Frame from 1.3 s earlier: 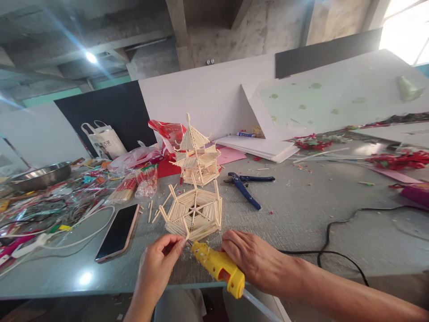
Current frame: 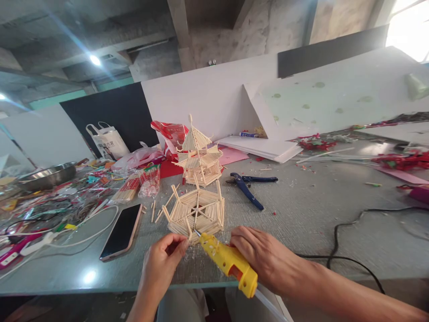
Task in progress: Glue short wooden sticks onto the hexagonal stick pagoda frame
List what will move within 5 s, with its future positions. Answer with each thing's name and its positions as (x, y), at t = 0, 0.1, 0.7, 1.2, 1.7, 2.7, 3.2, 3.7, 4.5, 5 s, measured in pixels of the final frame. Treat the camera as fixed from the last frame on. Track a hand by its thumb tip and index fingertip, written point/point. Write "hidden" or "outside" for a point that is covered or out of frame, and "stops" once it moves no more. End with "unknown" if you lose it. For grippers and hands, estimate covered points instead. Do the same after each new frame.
yellow hot glue gun: (230, 262) (240, 255) (289, 194) (284, 194) stops
left hand: (189, 239)/(189, 244) (189, 240)/(189, 244) (190, 239)/(189, 245) (190, 240)/(189, 245) (186, 240)/(185, 244) (189, 238)/(189, 244) (161, 249)/(162, 251) (154, 247)/(152, 262) (157, 250)/(156, 266) (160, 251)/(159, 266)
right hand: (238, 256)/(230, 254) (249, 249)/(237, 247) (301, 196)/(295, 196) (292, 198)/(292, 198) (258, 206)/(257, 211) (195, 235)/(199, 240) unknown

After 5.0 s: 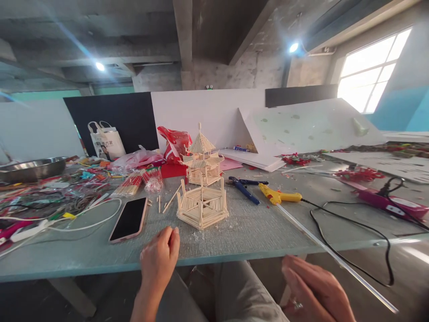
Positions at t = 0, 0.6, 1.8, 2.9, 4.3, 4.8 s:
left hand: (175, 233)/(173, 246) (173, 210)/(172, 207) (182, 204)/(180, 209) (189, 207)/(188, 213) unknown
right hand: (285, 274)/(299, 301) (233, 199)/(233, 205) (226, 199)/(229, 204) (228, 189)/(232, 196) (250, 220)/(260, 233) (249, 216)/(260, 230)

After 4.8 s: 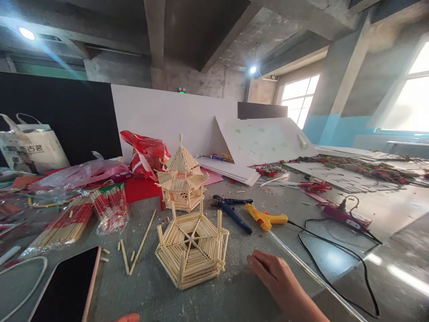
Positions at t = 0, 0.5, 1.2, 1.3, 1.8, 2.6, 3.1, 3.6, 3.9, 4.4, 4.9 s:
right hand: (247, 259)/(262, 277) (253, 267)/(266, 285) (252, 263)/(262, 281) (250, 258)/(254, 273) (246, 255)/(245, 264) (247, 279)/(246, 286) (245, 276)/(248, 285) (244, 273)/(257, 286) (241, 273)/(255, 287) (248, 275)/(260, 291) (247, 274)/(257, 290)

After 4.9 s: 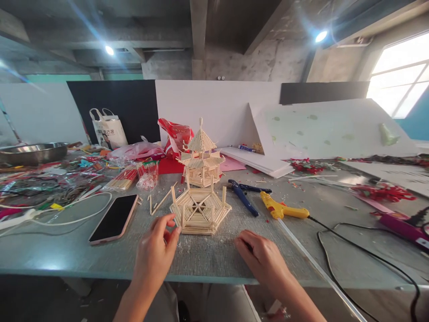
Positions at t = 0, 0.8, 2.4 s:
left hand: (177, 228)/(175, 219) (200, 239)/(206, 236) (201, 239)/(206, 240)
right hand: (237, 239)/(245, 254) (228, 228)/(225, 237) (224, 232)/(225, 245)

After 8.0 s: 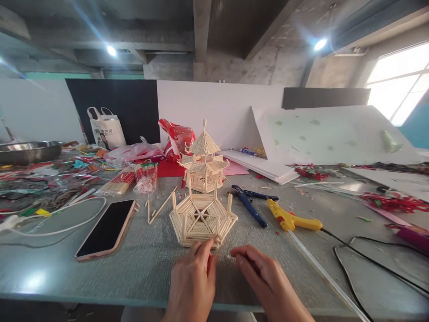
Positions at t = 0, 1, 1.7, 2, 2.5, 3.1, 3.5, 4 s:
left hand: (209, 255)/(215, 240) (210, 261)/(218, 242) (209, 261)/(219, 243) (209, 259)/(219, 247) (190, 265)/(195, 253) (202, 244)/(204, 238) (207, 246)/(211, 240) (203, 247)/(209, 243)
right hand: (236, 257)/(232, 262) (223, 247)/(219, 244) (222, 247)/(217, 245) (218, 248)/(212, 245) (217, 256)/(211, 262) (230, 259)/(216, 249) (231, 265)/(217, 254) (223, 271)/(208, 263)

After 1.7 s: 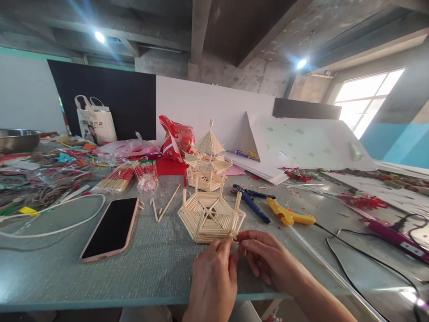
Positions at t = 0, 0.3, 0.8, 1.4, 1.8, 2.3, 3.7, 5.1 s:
left hand: (228, 256)/(234, 238) (227, 253)/(235, 242) (215, 259)/(217, 249) (222, 240)/(221, 233) (225, 241)/(227, 236) (222, 243)/(226, 238) (221, 230)/(217, 219) (193, 223)/(193, 224)
right hand: (241, 241)/(233, 240) (238, 243)/(229, 240) (239, 250)/(231, 256) (252, 252)/(234, 243) (256, 257)/(239, 248) (252, 262)/(234, 256) (243, 247)/(230, 248) (243, 206)/(240, 212)

